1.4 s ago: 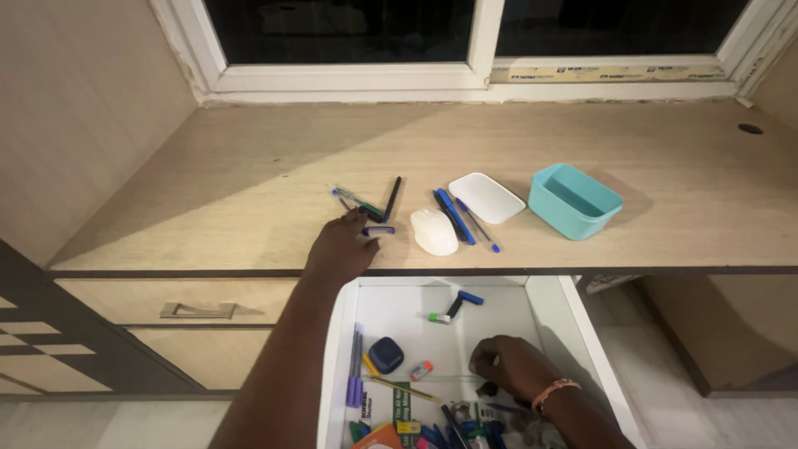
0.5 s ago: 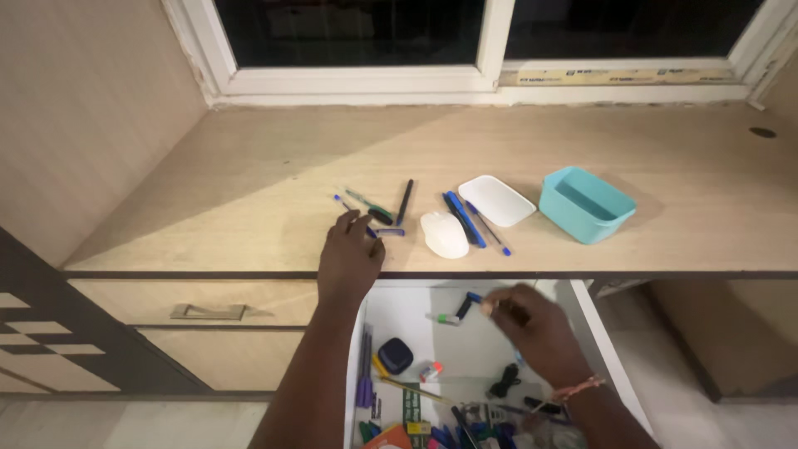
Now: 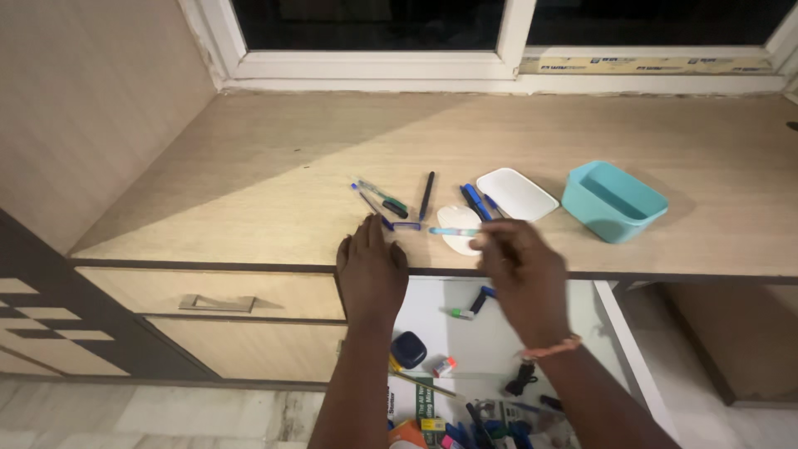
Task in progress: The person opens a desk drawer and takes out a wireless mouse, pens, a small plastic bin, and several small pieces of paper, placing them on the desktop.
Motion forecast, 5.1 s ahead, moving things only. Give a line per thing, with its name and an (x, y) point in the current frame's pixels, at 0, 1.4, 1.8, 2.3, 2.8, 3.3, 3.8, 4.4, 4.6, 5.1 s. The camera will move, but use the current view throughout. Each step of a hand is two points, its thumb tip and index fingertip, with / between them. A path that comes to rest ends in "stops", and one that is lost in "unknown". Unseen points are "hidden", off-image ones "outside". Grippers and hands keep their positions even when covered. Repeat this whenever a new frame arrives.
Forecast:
light blue patterned pen: (459, 232) (411, 205) stops
coiled black cable: (521, 378) (521, 378) (518, 383) (493, 334) (453, 247) (441, 212) stops
dark blue earbud case: (409, 349) (409, 349) (409, 349) (409, 349) (409, 349) (409, 349) (409, 349) (411, 320) (412, 310) (414, 285)
white wireless mouse: (459, 227) (459, 227) (459, 227) (459, 227) (459, 227) (449, 190) stops
left hand: (393, 245)/(374, 216) (429, 253)/(406, 225) (432, 252)/(404, 221) (426, 252)/(403, 222) (416, 250)/(396, 216) (422, 248)/(400, 216) (437, 255)/(426, 257) (417, 357)/(406, 325) (416, 363)/(403, 336) (419, 305)/(400, 282)
right hand: (480, 242)/(483, 232) (482, 321)/(481, 313) (537, 389)/(517, 376) (501, 352)/(499, 332) (459, 258)/(463, 247) (448, 224)/(448, 212) (460, 231)/(457, 194) (471, 243)/(465, 208) (471, 244)/(464, 213) (468, 246)/(465, 216)

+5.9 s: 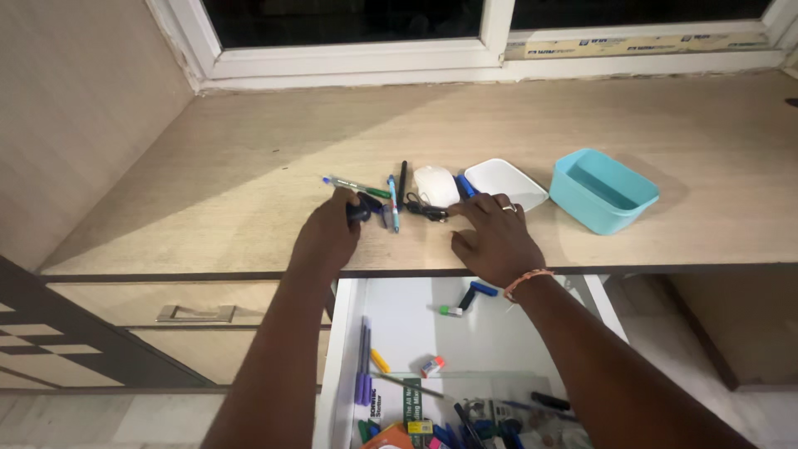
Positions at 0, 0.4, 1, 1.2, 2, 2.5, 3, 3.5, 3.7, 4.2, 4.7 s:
dark blue earbud case: (358, 211) (350, 193) (345, 186) stops
green and white eraser: (450, 309) (450, 309) (450, 309) (450, 309) (444, 312) (448, 313) (457, 234) (495, 225) (486, 217) (485, 205) (485, 205)
left hand: (356, 220)/(352, 201) (341, 206)/(343, 188) (377, 224)/(351, 183) (377, 226)/(350, 184) (368, 224)/(349, 183) (366, 221)/(349, 182) (363, 219)/(349, 182) (365, 219)/(349, 185) (365, 220)/(348, 187) (368, 223)/(357, 192) (370, 228)/(357, 192)
right hand: (457, 241)/(453, 212) (457, 240)/(452, 211) (453, 239)/(451, 209) (452, 246)/(451, 216) (458, 315)/(447, 307) (462, 329)/(455, 311) (472, 250)/(463, 235) (511, 242)/(503, 224) (507, 248)/(493, 216) (493, 248)/(503, 193) (499, 244)/(509, 191)

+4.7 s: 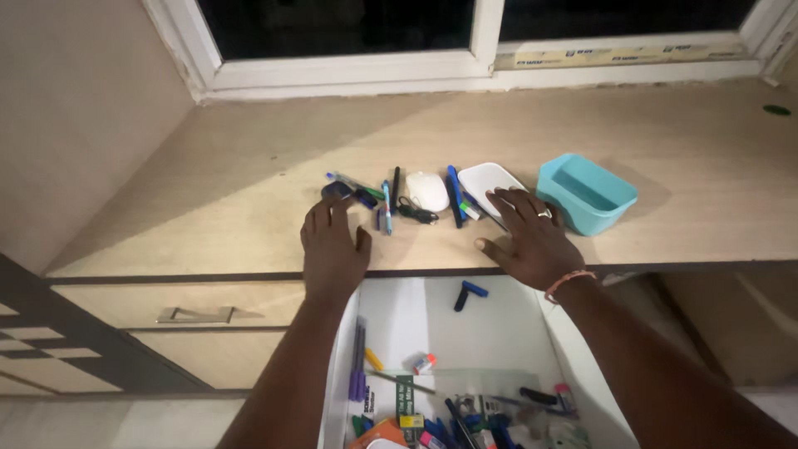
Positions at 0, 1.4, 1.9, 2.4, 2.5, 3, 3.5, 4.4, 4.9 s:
blue pen cap: (475, 288) hidden (479, 305) (488, 316) (489, 313) (413, 231) (384, 197) (368, 203) (368, 203)
left hand: (361, 232)/(349, 199) (465, 317)/(472, 305) (469, 329)/(472, 324) (467, 332)/(472, 321) (462, 330)/(471, 321) (396, 249)/(401, 239) (370, 213)/(373, 208) (386, 237)/(357, 198) (366, 250)/(336, 221)

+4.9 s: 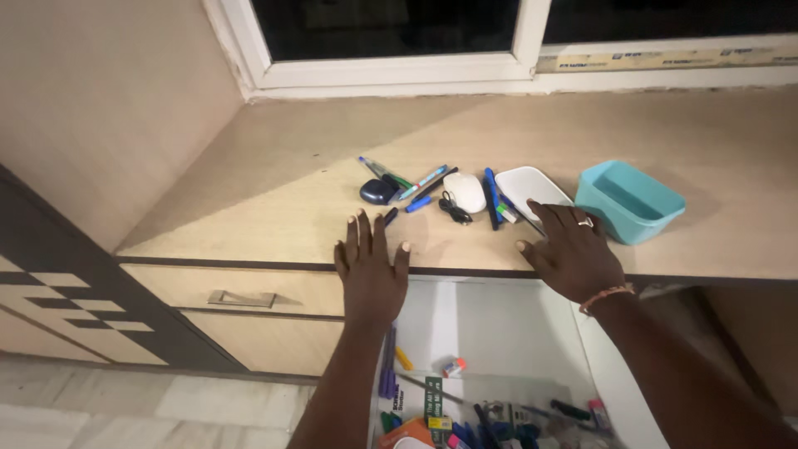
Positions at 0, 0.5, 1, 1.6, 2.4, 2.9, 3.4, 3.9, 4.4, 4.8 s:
coiled black cable: (455, 208) (455, 208) (455, 208) (455, 208) (455, 208) (455, 208) (438, 205) (422, 195) stops
purple capped pen: (391, 363) (391, 363) (403, 362) (418, 361) (488, 232) (514, 195) (533, 190) (521, 205) (526, 210) (528, 206)
purple capped pen: (385, 362) (385, 362) (397, 362) (413, 363) (476, 241) (490, 245) (419, 211) (397, 196) stops
left hand: (405, 246)/(378, 217) (368, 241)/(349, 219) (409, 251)/(388, 219) (414, 251)/(398, 225) (395, 244)/(399, 231) (481, 284)/(482, 251) (446, 244)/(431, 213) (439, 227)/(418, 200) (431, 234)/(411, 212) (430, 251)/(414, 225)
right hand: (522, 247)/(535, 205) (464, 323)/(446, 311) (418, 350)/(404, 349) (447, 350)/(440, 346) (502, 239)/(495, 229) (519, 216)/(521, 199) (539, 220)/(532, 182) (535, 224)/(530, 192) (539, 216)/(534, 199) (530, 230)/(528, 205)

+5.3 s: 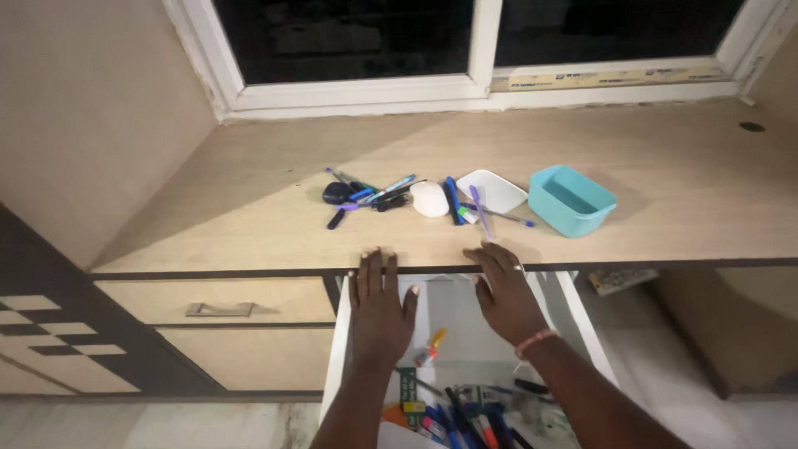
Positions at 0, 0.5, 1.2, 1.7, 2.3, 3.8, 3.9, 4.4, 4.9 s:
yellow pen cap: (438, 338) (438, 338) (458, 341) (473, 301) (472, 302) (473, 291) (485, 270) (442, 231) (438, 229)
grey pen with yellow tip: (420, 382) hidden hidden (441, 303) (442, 303) (442, 288) (452, 264) (419, 218) (417, 215)
orange and white eraser: (426, 357) (426, 357) (426, 357) (426, 357) (426, 357) (426, 357) (426, 357) (440, 368) (434, 350)
left hand: (414, 289)/(391, 254) (417, 350)/(402, 360) (411, 343)/(399, 327) (438, 309)/(442, 301) (443, 309)/(442, 293) (432, 298)/(415, 261) (416, 290)/(401, 259) (442, 353)/(437, 337) (426, 347)/(432, 342)
right hand: (484, 284)/(473, 255) (468, 350)/(439, 332) (464, 346)/(461, 333) (472, 310)/(475, 297) (474, 308)/(473, 295) (478, 301)/(479, 286) (490, 281)/(493, 270) (451, 254)/(443, 235) (445, 262)/(445, 228)

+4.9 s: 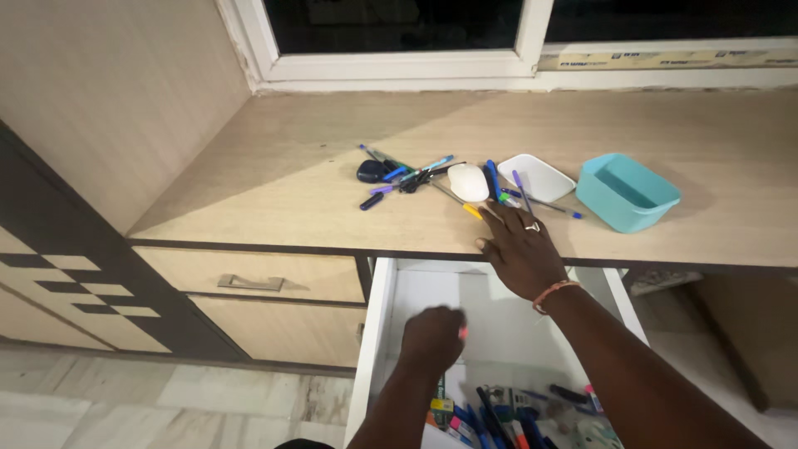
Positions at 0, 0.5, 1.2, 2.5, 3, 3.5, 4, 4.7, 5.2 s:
orange and white eraser: (461, 333) (422, 210) (405, 203) (399, 199) stops
blue pen with dark grip: hidden (489, 422) (489, 422) (481, 400) (499, 319) (494, 303) (482, 281) (485, 280) (499, 264)
blue pen cap with clip: hidden hidden hidden (457, 364) (469, 350) (455, 278) (442, 262) (446, 258) (471, 244)
left hand: (455, 330)/(460, 325) (414, 216)/(417, 206) (401, 215)/(400, 186) (471, 283)/(474, 273) (462, 337)/(451, 339) (462, 286)/(455, 298) (434, 266)/(446, 267) (439, 257)/(448, 265) (471, 251)/(476, 255)
right hand: (482, 244)/(484, 207) (479, 253)/(487, 212) (481, 252)/(490, 213) (476, 369)/(483, 346) (477, 337)/(508, 338) (504, 319)/(518, 319) (500, 299)/(506, 287) (501, 296)/(508, 282) (511, 283)/(518, 273)

